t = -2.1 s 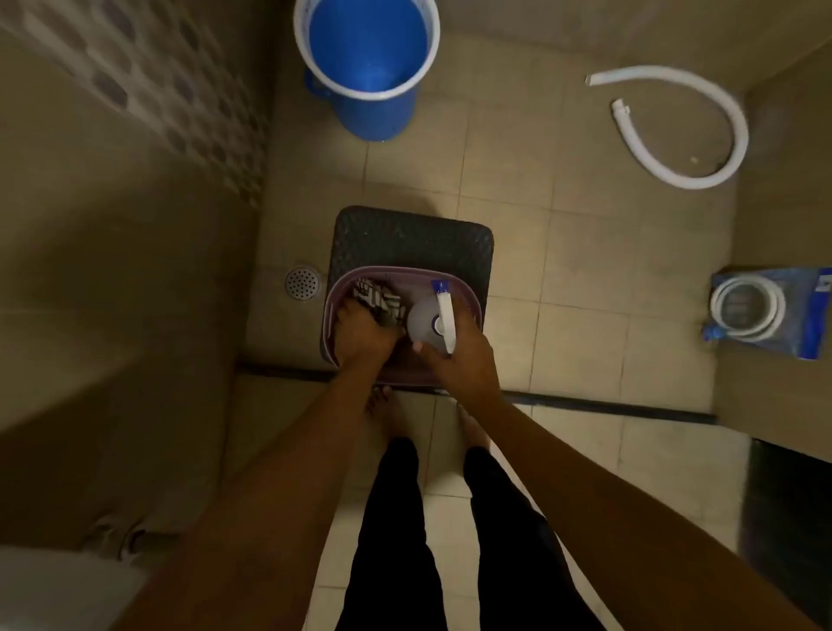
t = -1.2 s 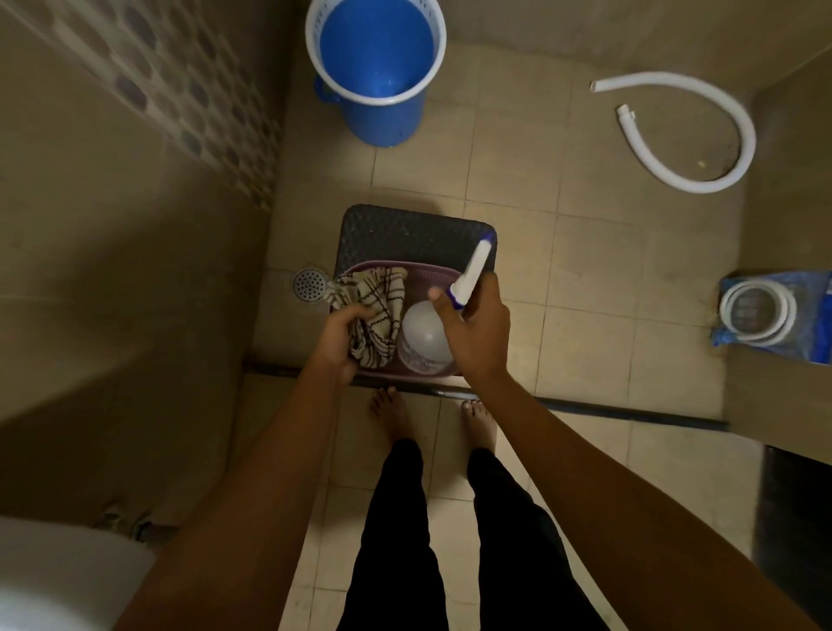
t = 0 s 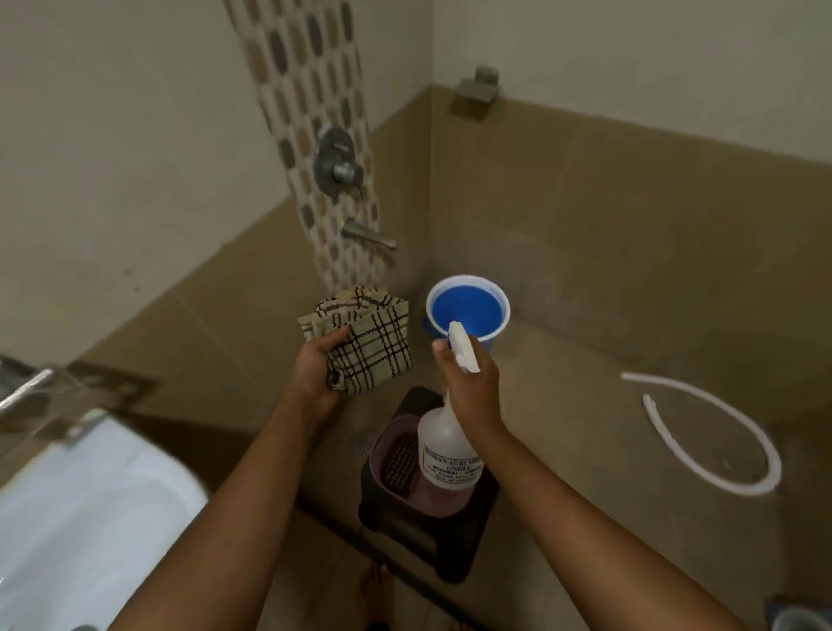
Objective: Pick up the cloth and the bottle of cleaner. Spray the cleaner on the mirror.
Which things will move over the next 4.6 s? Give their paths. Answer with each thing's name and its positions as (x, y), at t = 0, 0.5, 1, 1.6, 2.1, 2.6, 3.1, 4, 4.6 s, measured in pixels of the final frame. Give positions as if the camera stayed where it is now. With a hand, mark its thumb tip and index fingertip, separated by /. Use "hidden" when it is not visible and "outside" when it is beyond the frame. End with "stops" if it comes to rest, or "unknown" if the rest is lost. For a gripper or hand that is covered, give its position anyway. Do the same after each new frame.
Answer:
beige plaid cloth: (361, 340) (88, 360) outside hidden hidden hidden hidden hidden hidden
white spray bottle with blue nozzle: (451, 431) (281, 465) outside hidden hidden hidden hidden hidden hidden
left hand: (347, 336)/(365, 326) (44, 364)/(84, 335) unknown
right hand: (436, 341)/(440, 344) (206, 349)/(227, 376) outside unknown

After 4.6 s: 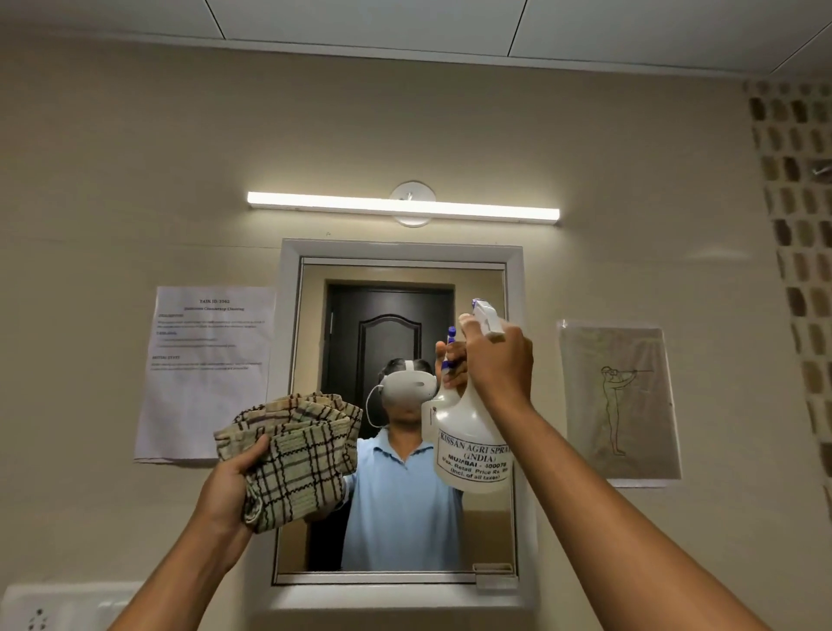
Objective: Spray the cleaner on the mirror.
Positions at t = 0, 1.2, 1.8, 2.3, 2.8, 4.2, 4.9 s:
beige plaid cloth: (295, 458) (251, 499) (328, 498) (282, 522) (191, 566) (242, 599) (220, 627)
white spray bottle with blue nozzle: (473, 418) (364, 513) (502, 516) (428, 568) (314, 628) outside outside
left hand: (272, 437)/(297, 433) (225, 480)/(253, 471) (307, 481)/(329, 475) (257, 506)/(287, 499) (172, 538)/(204, 531) (223, 571)/(253, 561) (199, 598)/(233, 592)
right hand: (470, 315)/(463, 343) (349, 393)/(345, 418) (497, 402)/(489, 422) (416, 439)/(413, 459) (306, 484)/(300, 515) (372, 552)/(373, 580) (373, 601)/outside

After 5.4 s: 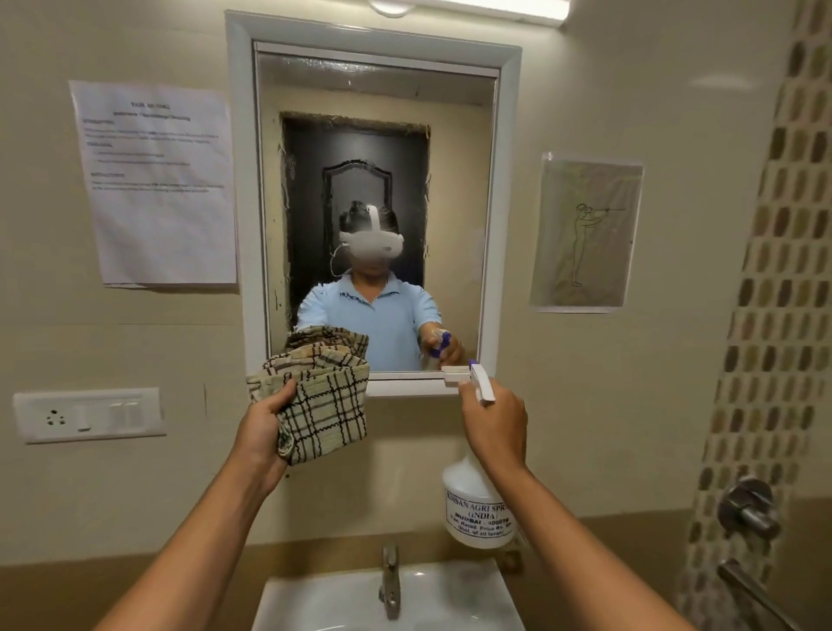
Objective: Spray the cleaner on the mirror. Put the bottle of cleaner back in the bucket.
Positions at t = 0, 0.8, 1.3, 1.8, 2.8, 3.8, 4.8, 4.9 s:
beige plaid cloth: (316, 402) (362, 444) (495, 546) outside outside outside outside outside
white spray bottle with blue nozzle: (477, 484) (478, 539) outside outside outside outside outside outside
left hand: (296, 385)/(320, 378) (345, 426)/(366, 417) (476, 524)/(499, 527) outside outside outside outside (677, 605)/(677, 593)
right hand: (467, 381)/(471, 406) (482, 422)/(486, 455) (620, 552)/(615, 584) outside outside outside outside (692, 625)/(668, 610)

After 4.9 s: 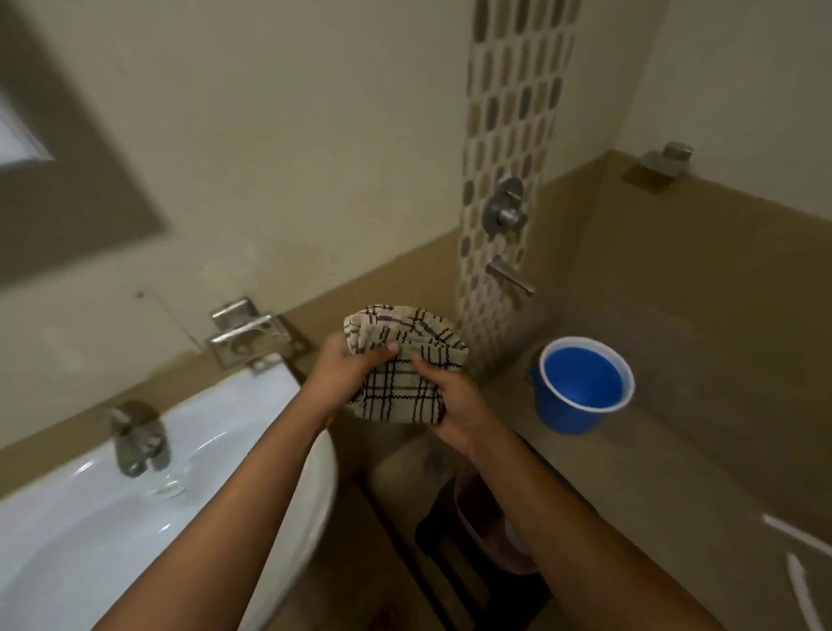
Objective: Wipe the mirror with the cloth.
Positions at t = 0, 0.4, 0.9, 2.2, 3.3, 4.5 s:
beige plaid cloth: (404, 364) (201, 359) outside hidden hidden hidden
left hand: (396, 345)/(397, 332) (167, 335)/(177, 315) outside unknown
right hand: (409, 357)/(396, 347) (191, 367)/(179, 328) outside unknown

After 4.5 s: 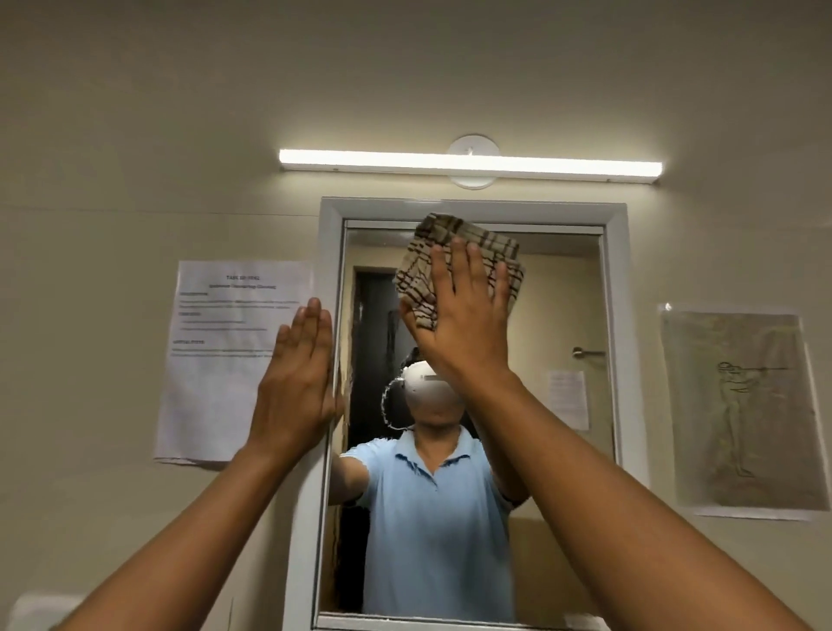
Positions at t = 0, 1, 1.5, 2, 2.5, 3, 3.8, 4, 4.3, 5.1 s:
beige plaid cloth: (459, 273) (419, 360) (556, 337) (532, 398) (373, 349) (391, 429) (555, 456) (512, 443) (385, 402) (464, 460)
left hand: (327, 381)/(323, 310) (305, 404)/(310, 338) (320, 424)/(312, 357) (310, 440)/(316, 367) (306, 436)/(311, 377) (296, 460)/(302, 394) (302, 472)/(312, 405) (320, 476)/(314, 415) (320, 485)/(313, 428) (291, 517)/(300, 445)
right hand: (405, 301)/(442, 246) (399, 408)/(401, 341) (514, 375)/(537, 312) (485, 437)/(505, 374) (328, 392)/(351, 327) (372, 479)/(370, 413) (505, 491)/(542, 429) (465, 479)/(496, 416) (344, 446)/(364, 380) (439, 506)/(440, 436)

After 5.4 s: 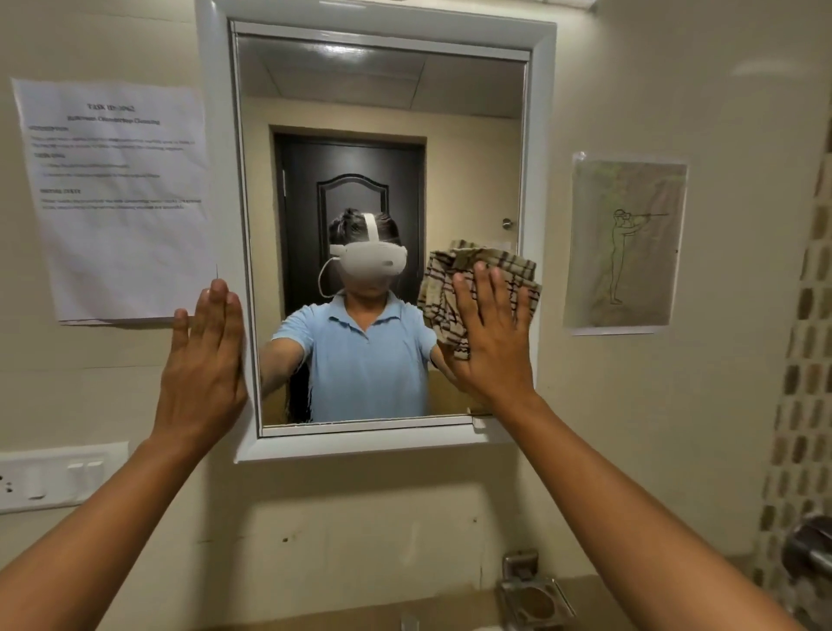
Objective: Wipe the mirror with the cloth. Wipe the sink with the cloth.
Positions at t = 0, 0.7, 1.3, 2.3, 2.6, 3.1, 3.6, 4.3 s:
beige plaid cloth: (478, 295) (451, 358) (303, 351) (459, 355) (466, 363) (332, 440) (389, 494) outside
left hand: (234, 355)/(229, 292) (243, 351)/(229, 295) (225, 379)/(226, 308) (243, 408)/(227, 358) (244, 413)/(229, 362) (243, 415)/(231, 364) (251, 446)/(232, 385) outside
right hand: (440, 333)/(465, 273) (411, 390)/(444, 336) (275, 396)/(274, 329) (442, 386)/(445, 331) (437, 400)/(455, 341) (345, 464)/(304, 432) (414, 539)/(371, 482) outside

